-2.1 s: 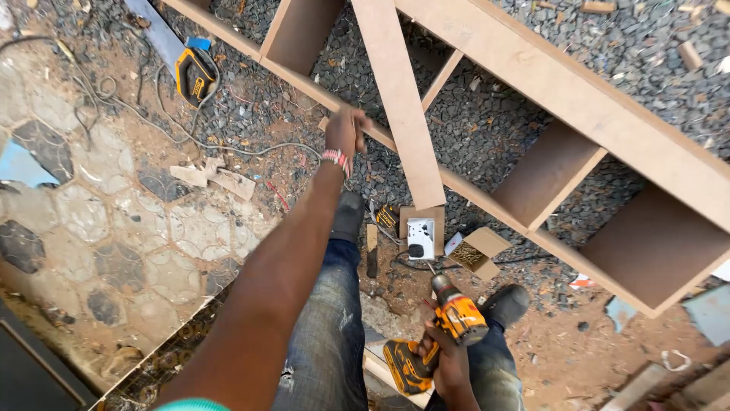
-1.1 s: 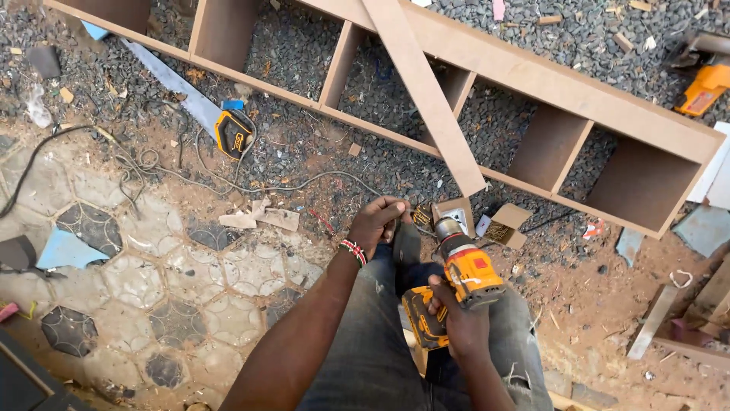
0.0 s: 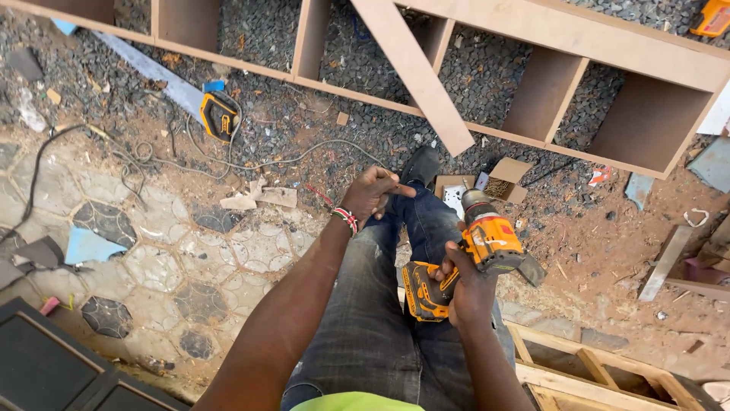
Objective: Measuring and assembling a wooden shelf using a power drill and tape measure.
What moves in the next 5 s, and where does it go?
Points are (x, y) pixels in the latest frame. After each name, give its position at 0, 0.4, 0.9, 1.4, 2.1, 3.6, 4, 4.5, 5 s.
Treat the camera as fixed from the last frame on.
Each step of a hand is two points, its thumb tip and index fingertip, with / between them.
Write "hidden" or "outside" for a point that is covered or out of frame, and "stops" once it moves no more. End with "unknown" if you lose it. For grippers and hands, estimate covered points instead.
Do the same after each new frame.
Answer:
orange cordless drill: (477, 251) (499, 219) (532, 194) (511, 194) (468, 170) (468, 169) (469, 168) (468, 168) (468, 161)
brass screw: (427, 161) (463, 154) (481, 124) (474, 122) (454, 143) (450, 145) (451, 147) hidden hidden
left hand: (396, 178)/(395, 179) (453, 140)/(461, 142) (477, 114)/(485, 114) (474, 110)/(480, 119) (460, 141)/(466, 146) stops
right hand: (450, 247)/(450, 235) (473, 213)/(469, 238) (510, 197)/(509, 217) (486, 190)/(490, 221) (454, 176)/(464, 176) (456, 175)/(463, 182) (457, 178)/(462, 184) (460, 179)/(463, 187) (461, 172)/(462, 181)

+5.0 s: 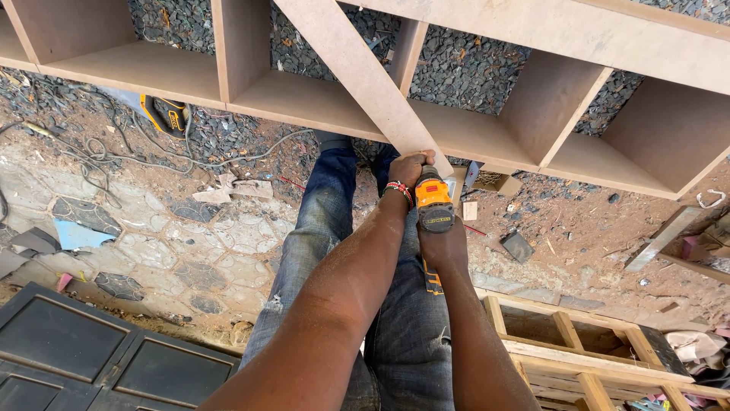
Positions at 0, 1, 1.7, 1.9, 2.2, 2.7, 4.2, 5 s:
orange cordless drill: (433, 208) (434, 203) (433, 198) (433, 198) (433, 198) (433, 197) (437, 188) (429, 180)
narrow wooden strip: (344, 51) (344, 54) (348, 50) (347, 48) (345, 51) (345, 54) (343, 43) (322, 22)
left hand: (434, 157)/(438, 159) (430, 153)/(437, 152) (430, 153)/(419, 161) (432, 153)/(420, 162) (427, 155)/(417, 165) (425, 159)/(420, 169) (422, 149)/(415, 158) (318, 142)/(324, 137)
right hand: (423, 224)/(425, 231) (427, 221)/(429, 228) (425, 218)/(437, 220) (425, 215)/(437, 216) (424, 214)/(436, 214) (425, 213)/(437, 212) (431, 208)/(444, 207) (429, 201)/(442, 203)

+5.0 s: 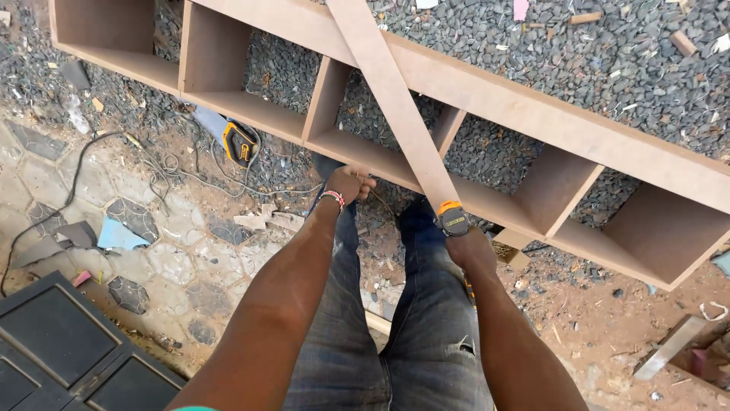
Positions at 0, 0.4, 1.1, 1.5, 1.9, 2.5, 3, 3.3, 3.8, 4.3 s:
orange cordless drill: (453, 220) (439, 227) (367, 82) (375, 73) (387, 80) (372, 29) (383, 28) (386, 26) (394, 17) (400, 25)
narrow wooden strip: (394, 94) (394, 94) (394, 94) (394, 94) (394, 94) (411, 109) (421, 113) (425, 114) (425, 113) (423, 108)
brass screw: hidden hidden (366, 43) (360, 27) (365, 32) (375, 25) (384, 27) stops
left hand: (363, 179)/(368, 176) (375, 124)/(386, 122) (353, 28)/(365, 28) (359, 18)/(374, 17) (370, 24)/(383, 26) (386, 20)/(393, 19) (386, 26)/(401, 21) (389, 23)/(404, 20) (392, 23)/(405, 18) (399, 21)/(407, 13)
right hand: (451, 235)/(461, 243) (417, 227)/(429, 225) (341, 92)/(346, 90) (349, 81)/(350, 82) (365, 92)/(376, 91) (361, 56)/(362, 58) (368, 55)/(374, 58) (368, 54)/(375, 57) (377, 50)/(382, 55) (391, 44)/(399, 53)

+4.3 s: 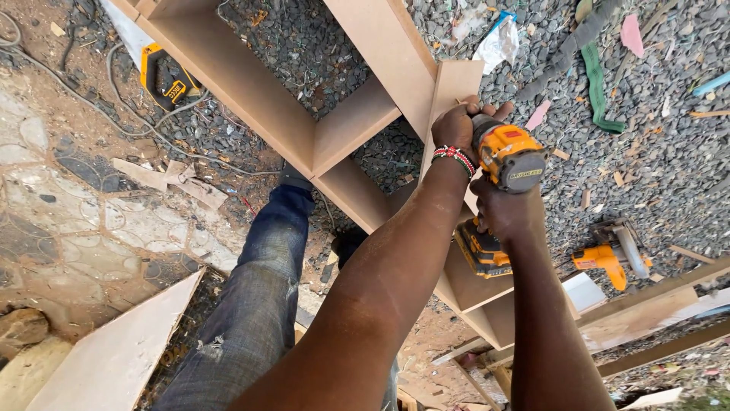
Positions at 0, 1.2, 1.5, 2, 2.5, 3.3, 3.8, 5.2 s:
orange cordless drill: (505, 167) (511, 157) (508, 155) (505, 152) (504, 150) (503, 144) stops
left hand: (469, 99)/(482, 102) (478, 94)/(485, 99) (485, 91)/(494, 91) (496, 86)/(503, 86) (470, 93)/(480, 97) (481, 63)/(454, 71) (483, 73)/(466, 71) (490, 62)/(478, 55)
right hand: (484, 174)/(488, 189) (486, 170)/(489, 191) (483, 171)/(487, 188) (484, 166)/(483, 187) (486, 167)/(486, 183) (493, 168)/(501, 151) (494, 170)/(502, 149) (479, 152)/(499, 139)

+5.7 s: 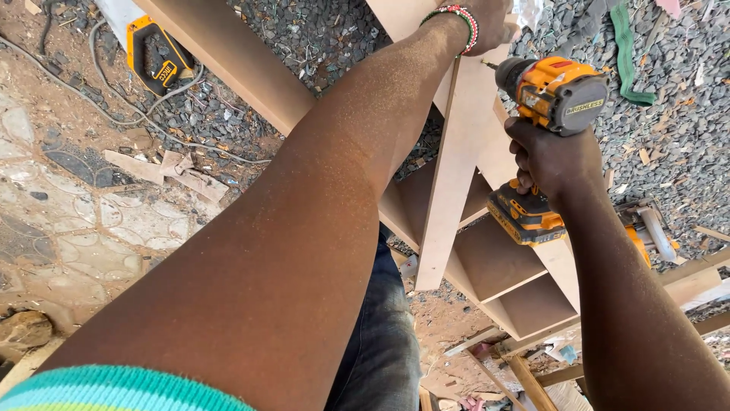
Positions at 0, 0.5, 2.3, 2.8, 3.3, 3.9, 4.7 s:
orange cordless drill: (550, 112) (561, 112) (559, 103) (530, 156) (471, 299) (397, 373) (400, 301)
narrow wooden strip: (460, 158) (460, 159) hidden (444, 156) stops
left hand: (497, 29)/(493, 26) (484, 20)/(514, 18) unknown
right hand: (510, 125)/(526, 139) (516, 123)/(526, 139) (526, 132)/(538, 162) (494, 169)/(502, 174) (441, 319)/(461, 297) (381, 362)/(386, 354) (378, 282)/(383, 286)

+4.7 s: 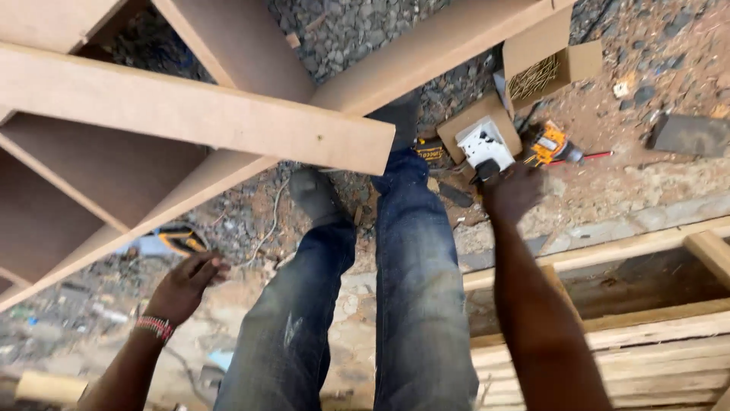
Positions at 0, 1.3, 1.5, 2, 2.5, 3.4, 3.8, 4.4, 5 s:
yellow tape measure: (428, 151) (307, 320) (318, 312) (245, 322) (332, 211) (332, 201) (331, 203) (287, 237) (236, 262)
left hand: (216, 272)/(222, 260) (268, 347)/(310, 290) (297, 353)/(321, 270) (254, 294)/(268, 317) (324, 163)/(334, 194) (316, 150)/(329, 173) (321, 185)/(327, 188) (264, 218)/(274, 244) (186, 300)/(194, 296)
right hand: (498, 177)/(511, 174) (281, 359)/(278, 325) (293, 345)/(312, 339) unknown

